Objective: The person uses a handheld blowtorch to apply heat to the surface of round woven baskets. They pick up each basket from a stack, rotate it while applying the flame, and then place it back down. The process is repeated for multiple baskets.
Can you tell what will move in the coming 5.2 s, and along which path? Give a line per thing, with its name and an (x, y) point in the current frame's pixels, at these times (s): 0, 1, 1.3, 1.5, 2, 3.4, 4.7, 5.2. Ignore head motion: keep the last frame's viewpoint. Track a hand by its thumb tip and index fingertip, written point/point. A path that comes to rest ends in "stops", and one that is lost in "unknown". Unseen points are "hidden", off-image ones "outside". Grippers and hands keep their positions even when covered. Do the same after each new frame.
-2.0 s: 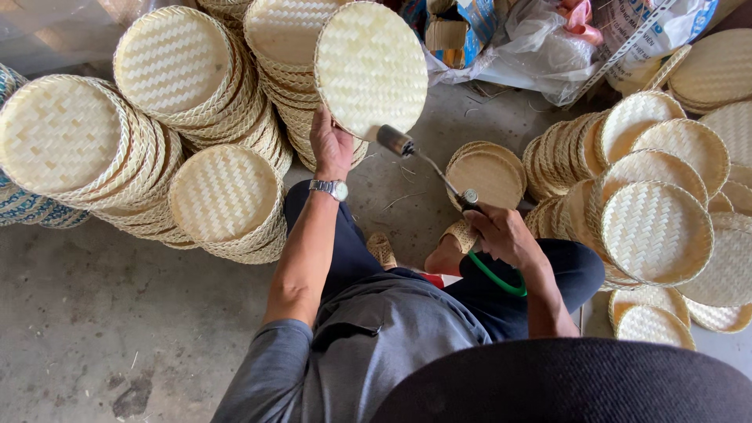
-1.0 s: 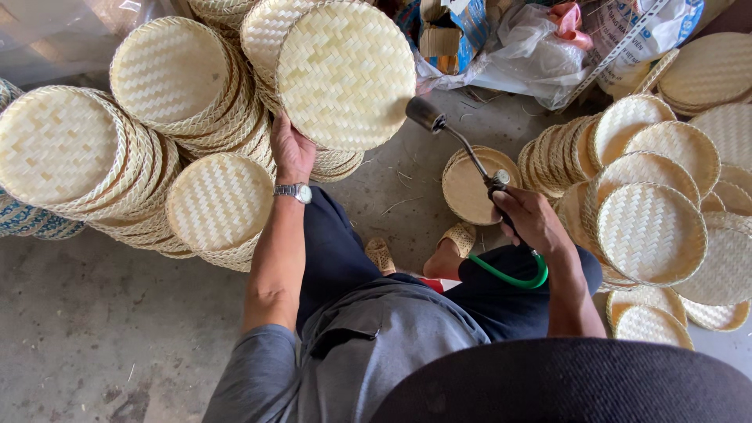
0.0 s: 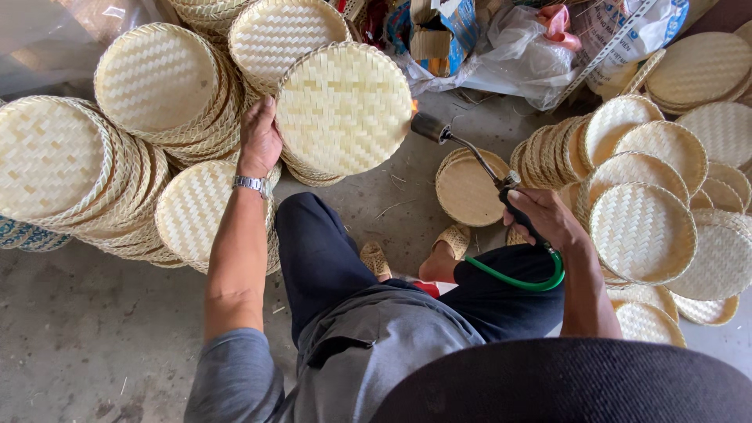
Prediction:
gas blowtorch with green hose: (486, 168) (466, 159) (474, 173) (473, 174) (481, 154) (523, 134) (466, 157) (482, 154)
round woven bamboo basket: (344, 109) (392, 125) (378, 101) (350, 100) (188, 182) (193, 227) stops
round woven bamboo basket: (474, 190) (474, 190) (474, 190) (474, 190) (474, 190) (474, 190) (395, 191) (356, 87)
left hand: (268, 99)/(279, 100) (355, 125)/(363, 116) (332, 109)/(335, 96) (303, 109)/(306, 104) (223, 225)/(229, 206) (433, 234)/(423, 219) (365, 228)/(362, 223) (342, 146)/(335, 145)
right hand: (512, 194)/(509, 219) (491, 181)/(495, 206) (496, 194)/(501, 217) (498, 199)/(497, 221) (494, 183)/(489, 201) (524, 164)/(511, 182) (474, 184)/(474, 198) (484, 192)/(486, 202)

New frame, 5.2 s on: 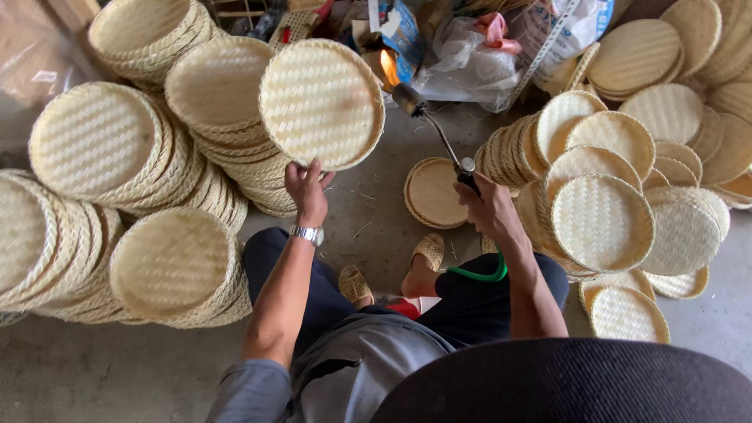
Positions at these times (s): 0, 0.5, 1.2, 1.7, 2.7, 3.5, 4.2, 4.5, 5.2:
gas blowtorch with green hose: (451, 153) (415, 185) (430, 165) (436, 161) (431, 161) (399, 177) (451, 156) (459, 144) (450, 147)
round woven bamboo basket: (322, 105) (286, 92) (305, 109) (314, 126) (342, 159) (347, 165) (362, 159) (381, 171) (385, 221)
left hand: (317, 162)/(309, 162) (290, 153)/(282, 151) (286, 164)/(280, 154) (286, 169)/(284, 162) (307, 175)/(303, 171) (316, 174)/(308, 175) (352, 211)/(351, 200) (366, 222)/(359, 213) (343, 187)/(342, 183)
right hand: (458, 188)/(462, 197) (434, 212)/(436, 211) (447, 192)/(454, 206) (452, 188)/(459, 207) (446, 188)/(452, 205) (425, 203)/(433, 218) (427, 190)/(437, 198) (434, 185)/(445, 190) (450, 187)/(458, 194)

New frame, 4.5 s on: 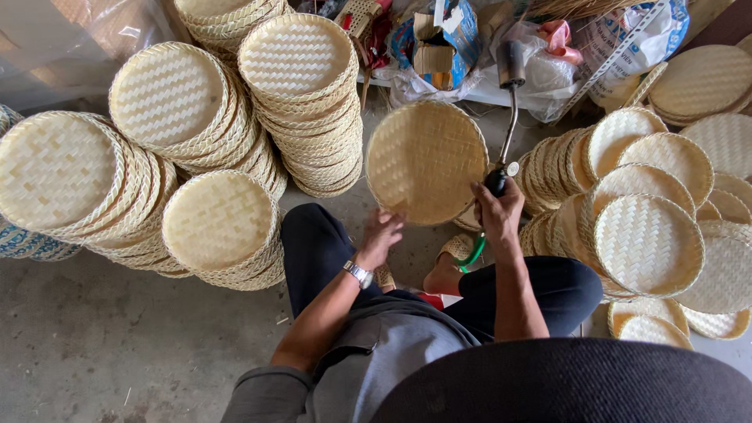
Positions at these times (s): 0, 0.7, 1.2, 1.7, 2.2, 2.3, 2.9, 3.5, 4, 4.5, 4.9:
gas blowtorch with green hose: (505, 147) (495, 149) (448, 192) (451, 185) (450, 173) (437, 189) (463, 178) (472, 180) (444, 163) (509, 174) (519, 181)
round woven bamboo basket: (427, 162) (420, 213) (376, 111) (356, 98) (360, 110) (361, 112) (359, 117) (363, 135) (380, 152) (396, 195) (400, 235)
left hand: (399, 214)/(391, 205) (381, 176)/(381, 173) (334, 139)/(331, 134) (317, 139)/(315, 135) (319, 147)/(318, 143) (320, 147)/(319, 142) (312, 148)/(311, 144) (313, 152)/(312, 148) (333, 157)/(331, 146) (371, 189)/(379, 178) (391, 237)/(395, 220)
right hand: (474, 184)/(484, 190) (490, 188)/(495, 197) (468, 223)/(468, 232) (467, 214)/(470, 225) (468, 199)/(473, 219) (462, 210)/(467, 230) (480, 198)/(484, 223) (489, 198)/(490, 224) (469, 184)/(472, 208) (518, 204)/(510, 225) (527, 211)/(517, 233)

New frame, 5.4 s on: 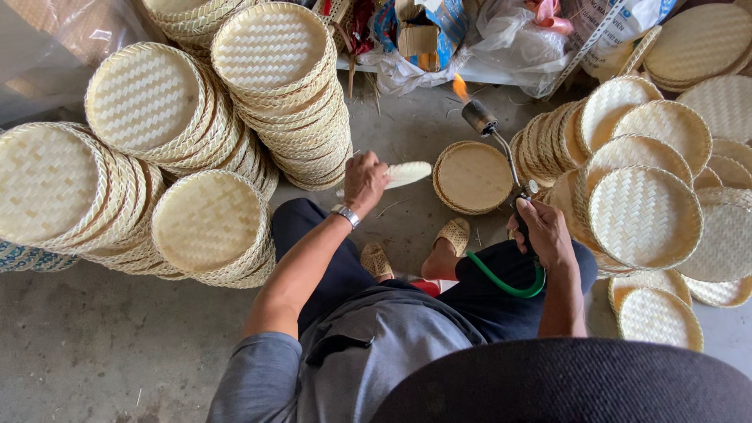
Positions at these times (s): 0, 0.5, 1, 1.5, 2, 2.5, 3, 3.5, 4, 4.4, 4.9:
gas blowtorch with green hose: (512, 167) (460, 170) (445, 187) (458, 181) (473, 174) (490, 152) (473, 162) (490, 147) (477, 148) (506, 138) (490, 135)
round woven bamboo basket: (390, 177) (398, 143) (362, 87) (353, 97) (352, 99) (366, 127) (349, 111) (179, 184) (187, 208) (186, 232) (186, 232)
left hand: (391, 173)/(379, 173) (356, 144)/(363, 146) (308, 118)/(314, 110) (291, 125)/(300, 119) (284, 121)/(292, 118) (306, 127)/(317, 130) (311, 137)/(314, 126) (218, 232)/(219, 218) (227, 251)/(227, 237) (304, 223)/(294, 199) (439, 217)/(429, 202)
right hand: (522, 199)/(513, 221) (472, 203)/(474, 226) (467, 218)/(472, 239) (480, 207)/(481, 230) (493, 205)/(492, 230) (507, 179)/(504, 204) (495, 194)/(489, 216) (503, 185)/(497, 207) (491, 185)/(486, 210) (511, 164)/(504, 187) (488, 174)/(491, 184)

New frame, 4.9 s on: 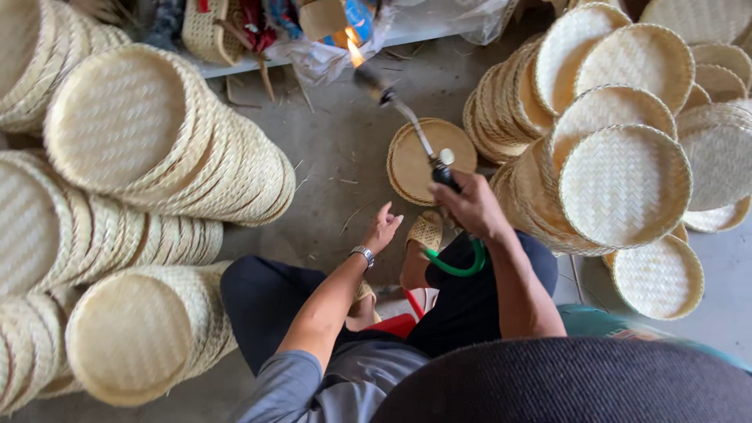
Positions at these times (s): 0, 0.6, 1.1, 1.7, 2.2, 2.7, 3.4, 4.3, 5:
gas blowtorch with green hose: (424, 142) (400, 161) (403, 161) (405, 163) (407, 164) (417, 159) (417, 159) (409, 162) (369, 202)
round woven bamboo basket: (432, 160) (434, 163) (430, 169) (361, 221) (346, 229) (342, 272) (349, 277) (329, 248) (302, 195)
round woven bamboo basket: hidden (427, 161) (423, 166) (355, 214) stops
left hand: (401, 215)/(387, 200) (402, 176)/(393, 172) (403, 185)/(400, 180) (353, 247)/(331, 231) (373, 266)/(371, 260) (366, 304)/(365, 289) (331, 272)/(294, 254) (298, 242)/(292, 246) (263, 217)/(259, 218)
right hand: (433, 189)/(439, 197) (422, 208)/(431, 212) (423, 209)/(433, 213) (422, 210)/(424, 209) (419, 211)/(428, 216) (426, 204)/(434, 217) (424, 203)/(434, 217) (422, 200)/(429, 220) (392, 236)/(406, 253)

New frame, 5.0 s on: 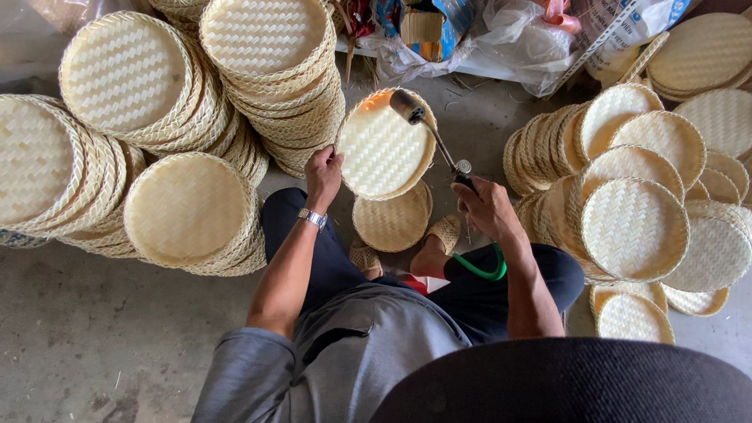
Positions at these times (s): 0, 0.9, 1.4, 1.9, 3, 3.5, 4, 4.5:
gas blowtorch with green hose: (447, 156) (484, 159) (484, 158) (481, 169) (466, 175) (479, 162) (462, 156) (508, 156)
round woven bamboo basket: (387, 143) (378, 127) (374, 111) (361, 94) (356, 89) (362, 115) (391, 129) (416, 146)
left hand: (343, 156)/(338, 156) (327, 139)/(330, 134) (322, 133)/(326, 137) (315, 130)/(317, 121) (318, 136)/(318, 127) (320, 148)/(322, 142) (345, 162)/(348, 155) (390, 197)/(388, 190)
right hand: (456, 188)/(461, 207) (492, 189)/(495, 214) (492, 189)/(494, 214) (493, 199)/(498, 223) (480, 203)/(485, 227) (486, 191)/(488, 214) (467, 195)/(469, 215) (471, 186)/(479, 192)

